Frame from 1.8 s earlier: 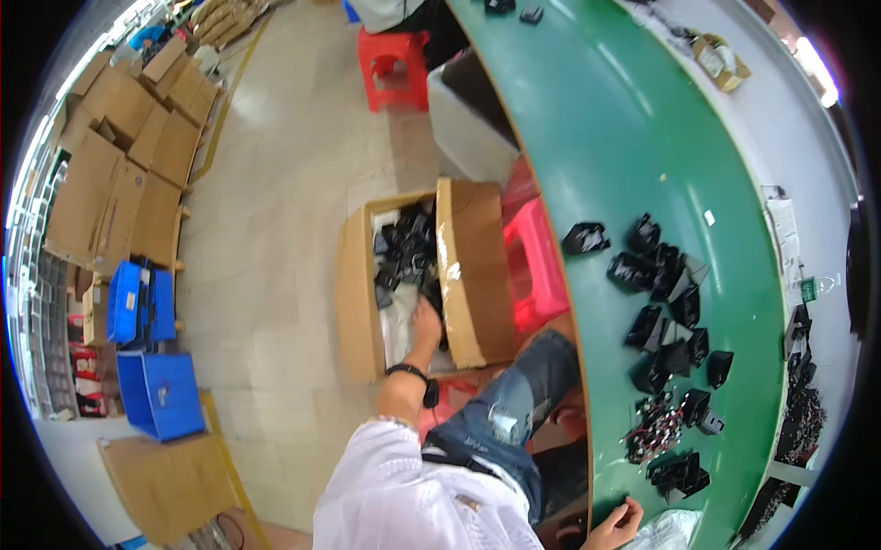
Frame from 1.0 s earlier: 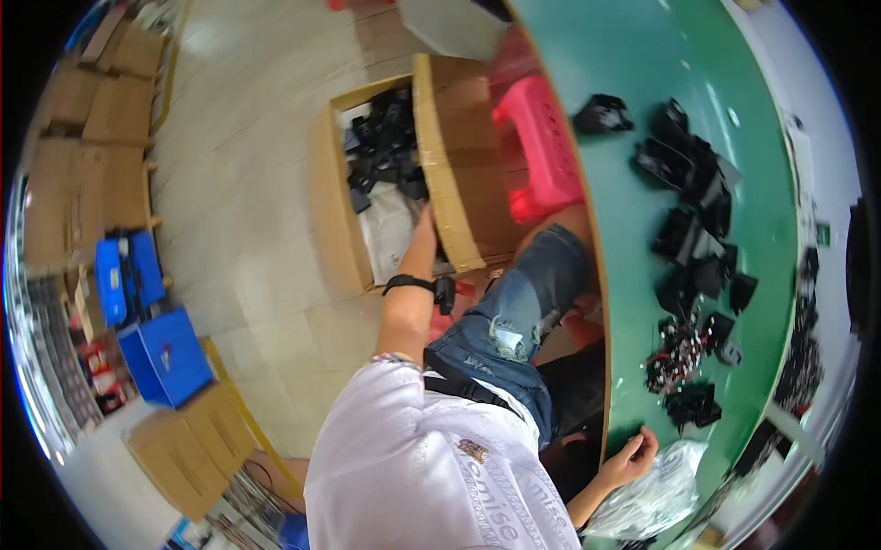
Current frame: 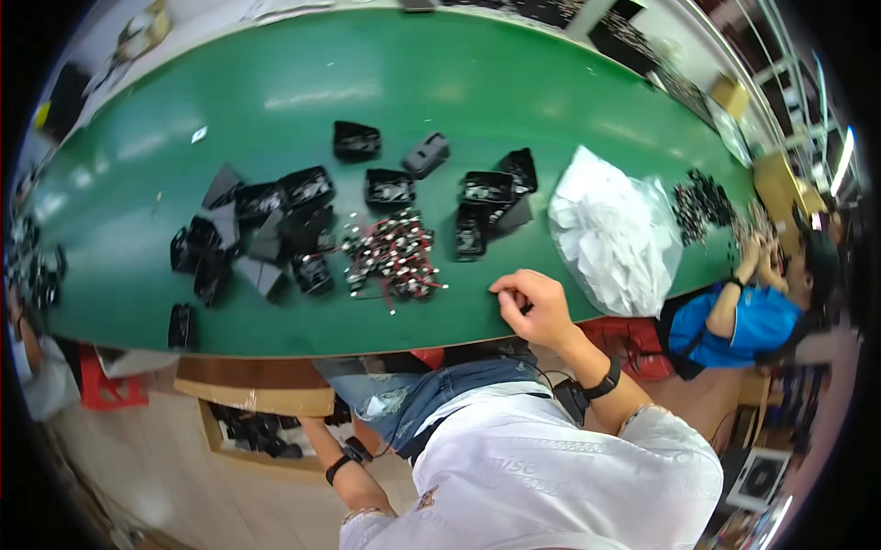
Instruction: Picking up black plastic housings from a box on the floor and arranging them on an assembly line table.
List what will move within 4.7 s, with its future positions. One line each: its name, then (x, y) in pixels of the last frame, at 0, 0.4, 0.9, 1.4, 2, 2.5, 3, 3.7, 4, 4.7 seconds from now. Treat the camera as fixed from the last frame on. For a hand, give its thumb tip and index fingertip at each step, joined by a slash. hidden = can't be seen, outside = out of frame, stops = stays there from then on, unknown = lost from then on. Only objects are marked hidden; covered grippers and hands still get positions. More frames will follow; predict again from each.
left hand: (308, 395)/(314, 386) (303, 372)/(316, 367) (356, 313)/(370, 314) (416, 286)/(427, 292) (317, 360)/(331, 354) (312, 365)/(324, 355) (313, 389)/(319, 375) (344, 359)/(326, 357) (345, 366)/(329, 362) (319, 373)/(328, 361)
right hand: (508, 293)/(501, 290) (497, 296)/(491, 293) (491, 300)/(488, 295) (493, 300)/(489, 296) (514, 289)/(509, 286) (516, 275)/(514, 267) (505, 272)/(503, 264) (511, 268)/(510, 258) (508, 261)/(508, 249) (512, 267)/(513, 258)

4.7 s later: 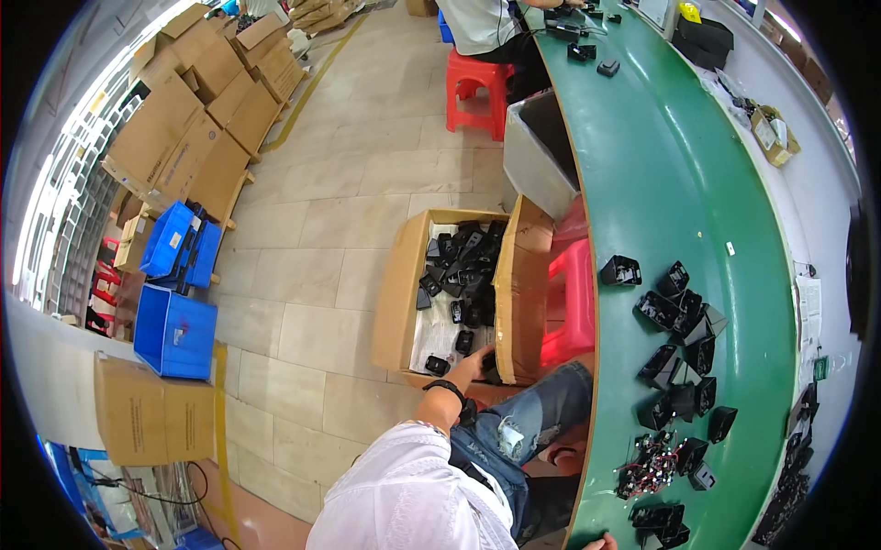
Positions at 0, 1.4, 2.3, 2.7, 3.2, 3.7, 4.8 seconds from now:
bunch of black plastic housings: (489, 363) (475, 207) (665, 217) (661, 218) (667, 224) (669, 233) (664, 254)
left hand: (493, 342)/(501, 351) (468, 177)/(497, 168) (670, 226)/(667, 177) (676, 225)/(664, 183) (679, 235)/(675, 210) (689, 255)/(689, 230) (450, 300)/(442, 280)

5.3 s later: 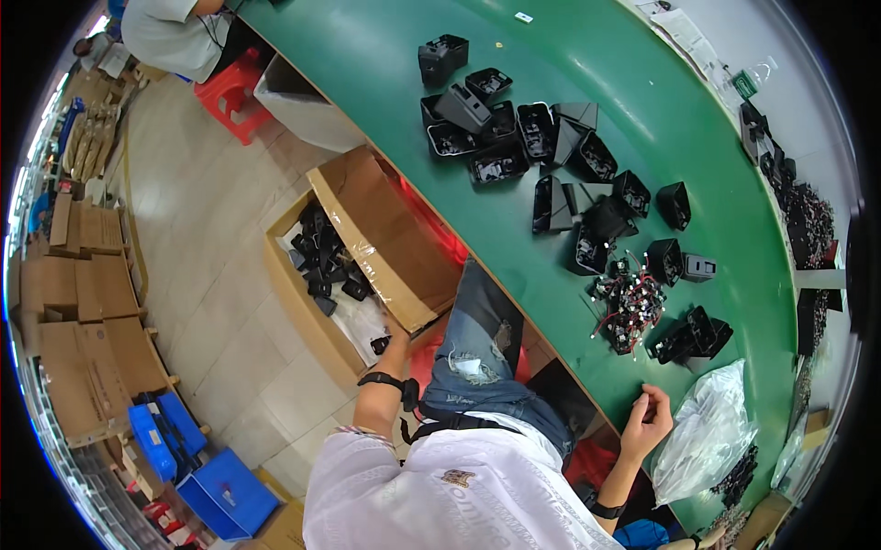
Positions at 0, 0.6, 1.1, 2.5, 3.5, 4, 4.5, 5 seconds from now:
bunch of black plastic housings: hidden hidden hidden hidden hidden (389, 288) (341, 267) (440, 68)
left hand: (387, 300)/(387, 298) (400, 305)/(398, 299) (408, 316)/(407, 308) (438, 311)/(435, 303) (441, 298)/(436, 292) (415, 298)/(410, 294) (352, 277)/(332, 268) (459, 103)/(423, 60)

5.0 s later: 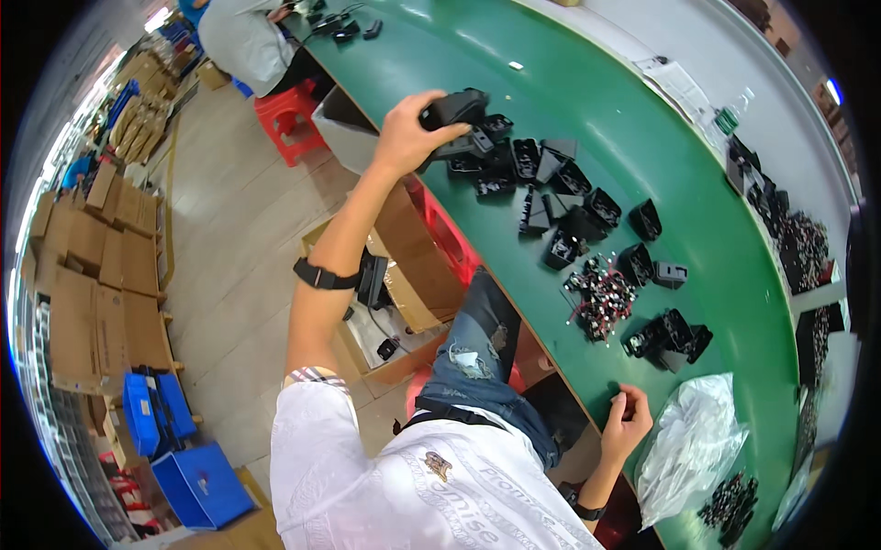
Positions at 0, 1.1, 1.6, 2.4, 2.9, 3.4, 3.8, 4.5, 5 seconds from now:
bunch of black plastic housings: (456, 110) (581, 194) (559, 213) stops
left hand: (465, 132)/(442, 101) (577, 211)/(591, 172) (570, 211)/(590, 187) (396, 318)/(385, 309) (403, 346)/(384, 340) (399, 330)/(382, 323) (378, 294)/(358, 280) (391, 303)/(366, 281) (405, 315)/(395, 306)
right hand: (625, 393)/(624, 387) (622, 393)/(623, 386) (621, 393)/(623, 386) (626, 395)/(627, 388) (628, 390)/(628, 382) (631, 391)/(631, 383) (611, 395)/(609, 388) (568, 357)/(567, 351) (565, 356)/(564, 350)

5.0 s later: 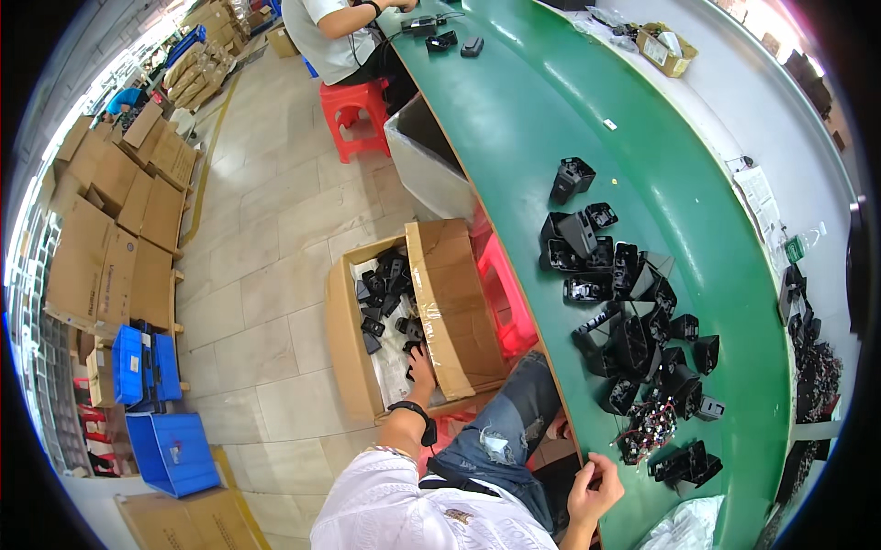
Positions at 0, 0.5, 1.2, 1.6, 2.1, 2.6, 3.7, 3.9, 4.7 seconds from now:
left hand: (431, 357)/(423, 345) (421, 343)/(430, 349) (443, 352)/(442, 342) (426, 370)/(439, 367) (426, 380)/(440, 378) (437, 370)/(451, 370) (467, 350)/(481, 348) (476, 350)/(490, 348) (498, 389)/(497, 378)
right hand: (592, 464)/(593, 459) (589, 461)/(592, 455) (594, 464)/(596, 456) (596, 473)/(597, 464) (597, 475)/(599, 465) (599, 471)/(599, 462) (615, 455)/(614, 445) (616, 453)/(614, 443) (607, 460)/(606, 453)

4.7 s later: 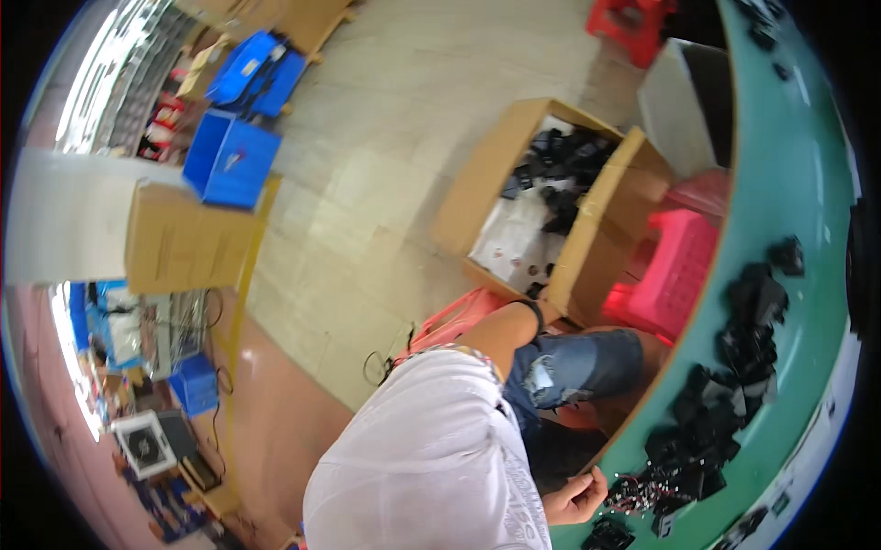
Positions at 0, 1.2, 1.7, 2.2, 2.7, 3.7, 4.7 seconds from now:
bunch of black plastic housings: hidden hidden hidden (528, 249) (522, 212) (736, 419) (738, 397)
left hand: (562, 324)/(569, 315) (553, 320)/(566, 309) (552, 278)/(552, 280) (538, 257)/(534, 243) (530, 218)/(516, 204) (720, 445)/(751, 426) (653, 207)/(656, 195)
right hand: (592, 478)/(596, 471) (581, 457)/(587, 454) stops

